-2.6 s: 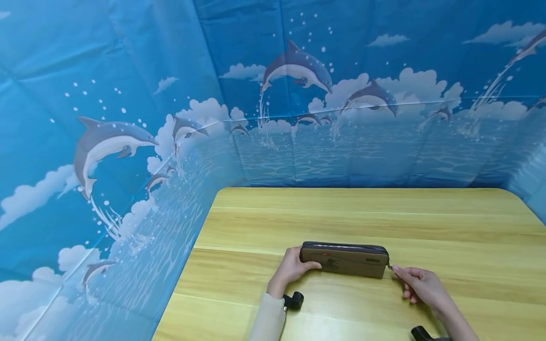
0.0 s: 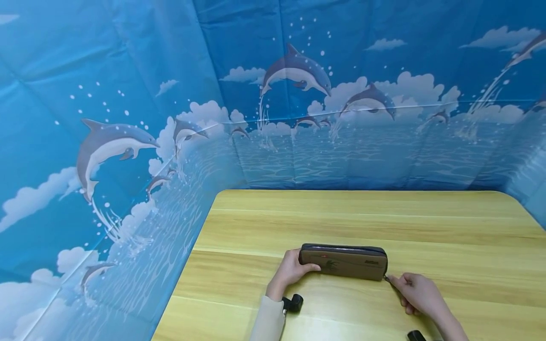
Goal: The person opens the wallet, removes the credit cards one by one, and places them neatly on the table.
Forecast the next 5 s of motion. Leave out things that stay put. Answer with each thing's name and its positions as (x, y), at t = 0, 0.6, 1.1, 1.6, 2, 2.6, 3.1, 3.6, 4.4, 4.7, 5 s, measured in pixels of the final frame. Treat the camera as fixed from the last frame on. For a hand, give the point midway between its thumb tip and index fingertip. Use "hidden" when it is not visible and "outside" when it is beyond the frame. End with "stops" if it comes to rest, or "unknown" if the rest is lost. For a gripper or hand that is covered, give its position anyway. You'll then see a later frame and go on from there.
left hand: (328, 264) (329, 265) (329, 264) (329, 264) (329, 264) (329, 261) (319, 240) (320, 247) (321, 251) stops
right hand: (401, 285) (401, 280) (390, 246) (381, 251) (381, 249) (382, 251) (382, 251) (382, 250) (385, 256) stops

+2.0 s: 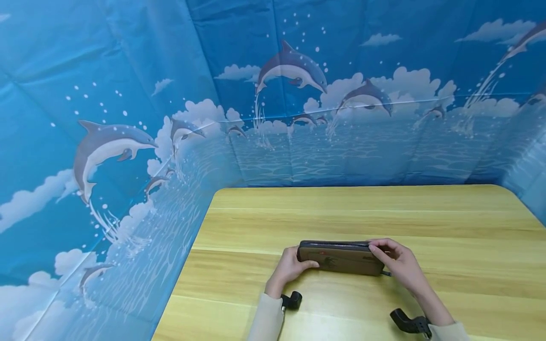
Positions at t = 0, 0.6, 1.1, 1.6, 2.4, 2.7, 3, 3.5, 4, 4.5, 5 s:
left hand: (327, 261) (328, 258) (317, 237) (318, 244) (319, 248) (318, 250) (318, 252) (317, 254) stops
right hand: (378, 245) (379, 247) (379, 247) (380, 247) (382, 252) (383, 253) (383, 256) (384, 259) stops

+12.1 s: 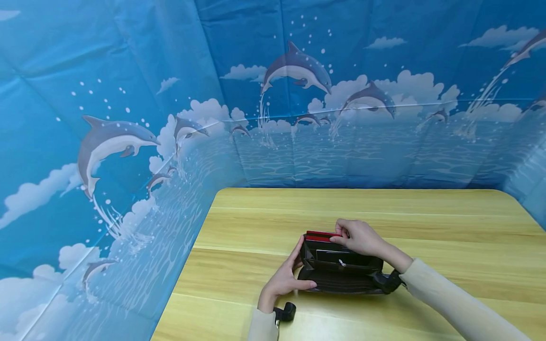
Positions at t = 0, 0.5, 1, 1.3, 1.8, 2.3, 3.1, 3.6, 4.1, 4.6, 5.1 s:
red card with black stripe: (323, 237) (324, 236) (324, 236) (325, 235) (329, 233) (339, 222) (374, 214) (391, 222) (399, 230) (398, 242) (400, 248)
right hand: (344, 239) (344, 238) (345, 238) (345, 236) (350, 234) (359, 228) (393, 226) (407, 234) (415, 241) (417, 249) (421, 247)

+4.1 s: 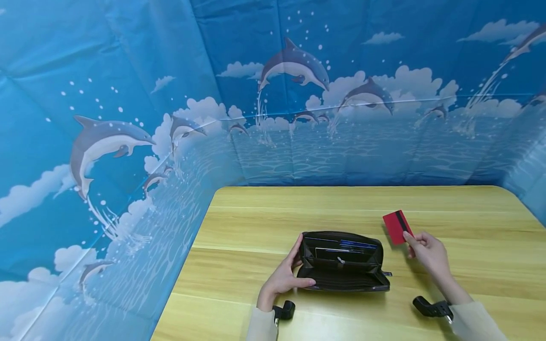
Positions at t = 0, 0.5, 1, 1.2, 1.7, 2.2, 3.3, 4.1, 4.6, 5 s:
red card with black stripe: (398, 227) (397, 240) (400, 246) stops
right hand: (414, 239) (417, 247) (420, 245) stops

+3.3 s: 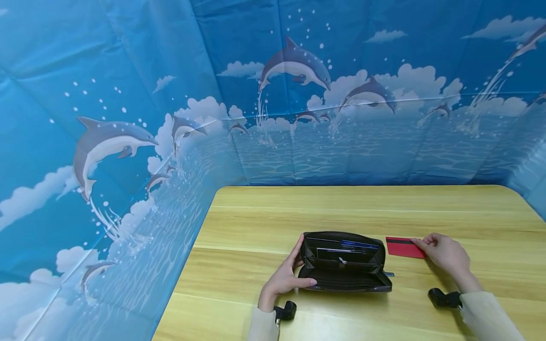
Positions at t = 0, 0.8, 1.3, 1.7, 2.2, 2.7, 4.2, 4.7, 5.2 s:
red card with black stripe: (405, 247) (405, 247) (404, 248) (404, 246) (403, 247) (403, 247) (419, 244) stops
right hand: (427, 244) (428, 244) (428, 244) (427, 245) (427, 245) (429, 244) (371, 244) stops

